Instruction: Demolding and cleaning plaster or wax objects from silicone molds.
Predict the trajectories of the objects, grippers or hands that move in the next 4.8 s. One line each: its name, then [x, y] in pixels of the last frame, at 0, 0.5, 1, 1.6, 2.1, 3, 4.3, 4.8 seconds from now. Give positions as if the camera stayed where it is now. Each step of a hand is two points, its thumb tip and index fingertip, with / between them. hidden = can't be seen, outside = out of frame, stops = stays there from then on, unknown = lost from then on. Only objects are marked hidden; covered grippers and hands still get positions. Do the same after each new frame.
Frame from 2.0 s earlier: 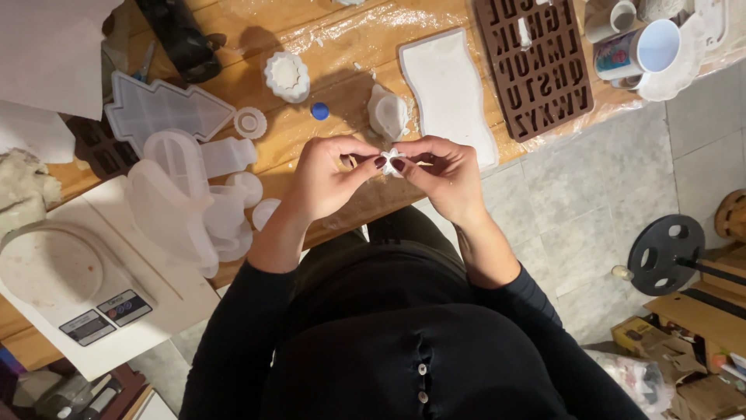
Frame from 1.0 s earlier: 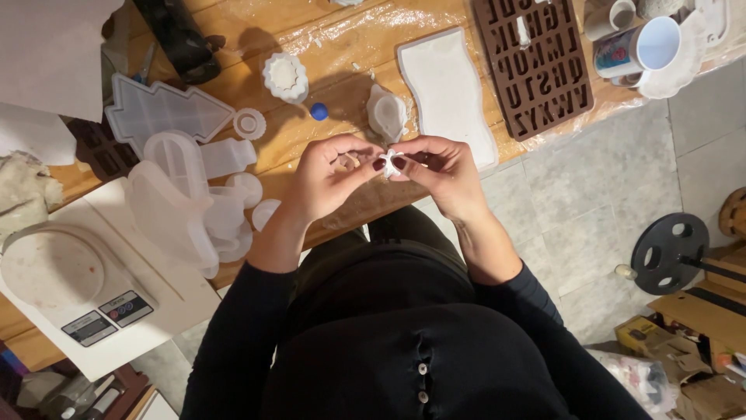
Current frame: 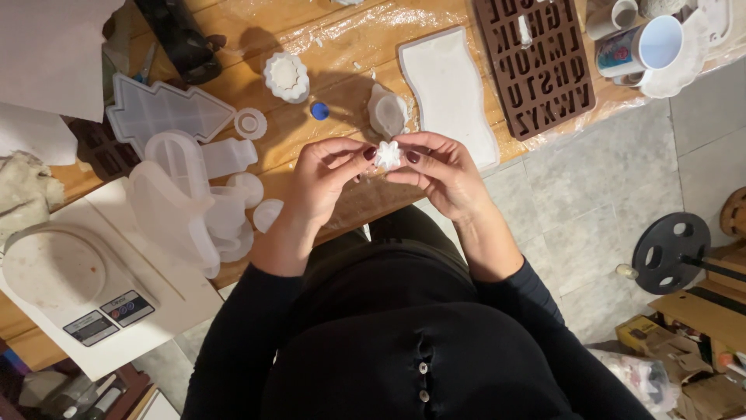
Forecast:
small white plaster star: [388, 154] [389, 161] [390, 160] [385, 156] [383, 155] [374, 153] [368, 154] [371, 160]
left hand: [369, 159]/[375, 152] [378, 156]/[379, 153] [374, 154]/[377, 147] [386, 169]/[377, 138] [380, 167]/[378, 139] [379, 165]/[362, 143] [361, 161]/[363, 154] [364, 158]/[363, 155]
right hand: [412, 156]/[399, 139] [399, 169]/[395, 158] [400, 166]/[394, 156] [400, 169]/[394, 153] [398, 164]/[390, 152] [399, 154]/[392, 139] [390, 160]/[386, 155] [375, 168]/[377, 153]

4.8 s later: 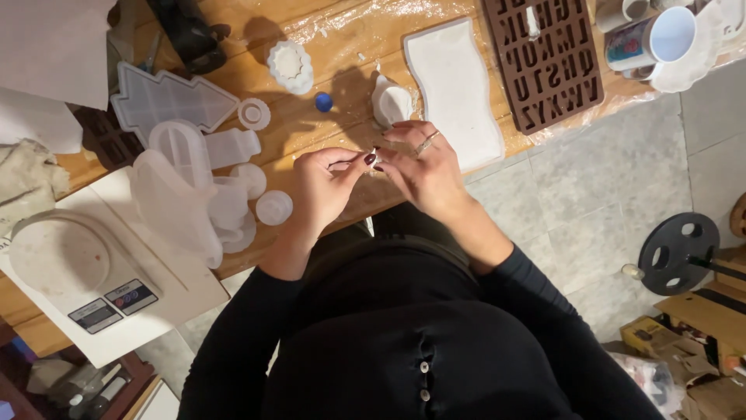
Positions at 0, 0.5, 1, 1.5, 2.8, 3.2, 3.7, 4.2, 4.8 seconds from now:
small translucent star-shaped silicone mold: hidden hidden hidden [383, 148] [373, 151] [377, 163] stops
small white plaster star: [374, 160] [376, 154] [381, 152] [408, 153] [448, 191] [468, 206] [467, 179] [455, 193] [514, 104]
left hand: [368, 158]/[366, 155] [363, 156]/[367, 156] [372, 155]/[373, 143] [377, 157]/[385, 144] [378, 169]/[364, 177] [371, 172]/[371, 164] [470, 252]/[487, 217] [479, 245]/[500, 233] [453, 219]/[461, 187]
right hand: [378, 169]/[380, 154] [387, 155]/[390, 148] [397, 159]/[403, 154] [419, 152]/[403, 143] [457, 197]/[472, 209] [489, 232]/[508, 256] [493, 227]/[519, 199] [484, 255]/[509, 226] [546, 128]/[552, 114]

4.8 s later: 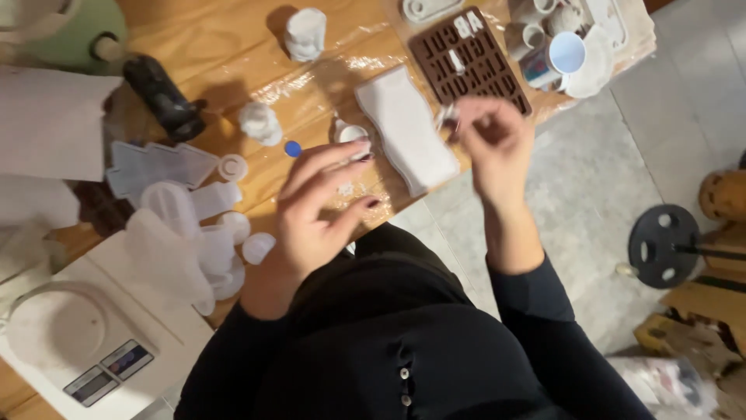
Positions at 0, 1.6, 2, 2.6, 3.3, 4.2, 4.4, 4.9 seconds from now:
small white plaster star: [444, 118] [413, 175] [413, 175] hidden hidden hidden hidden hidden
round silicone mold filled with white plaster: hidden outside outside [360, 102] [355, 138] [349, 140] [351, 135] [337, 99]
right hand: [454, 122]/[456, 111] outside outside [363, 170]/[359, 43] [401, 121]/[399, 121] [403, 99]/[387, 110] [395, 87]/[384, 92] [393, 96]/[394, 86]

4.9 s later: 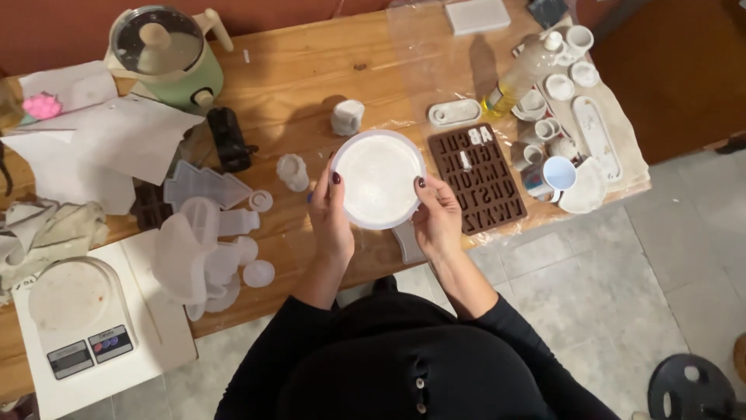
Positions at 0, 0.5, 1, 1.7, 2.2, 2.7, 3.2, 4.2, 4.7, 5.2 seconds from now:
round silicone mold filled with white plaster: [378, 178] [383, 183] [378, 179] [372, 186] [371, 193] [375, 191] [396, 186] [436, 163] [430, 169] [431, 171]
left hand: [337, 177]/[339, 154] [338, 186]/[337, 200] [325, 184]/[329, 183] [331, 183]/[336, 181] [330, 184]/[337, 192] [329, 187]/[338, 177] [350, 161]/[356, 160] [382, 158]/[393, 149] [382, 152]/[390, 142] [364, 154]/[382, 150]
right hand: [422, 185]/[423, 178] [433, 182]/[422, 180] [429, 173]/[414, 168] [414, 186]/[412, 192] [415, 185]/[410, 186] [423, 178]/[409, 176] [441, 185]/[440, 188] [478, 189]/[473, 182] [483, 183]/[474, 181] [490, 182]/[482, 182]

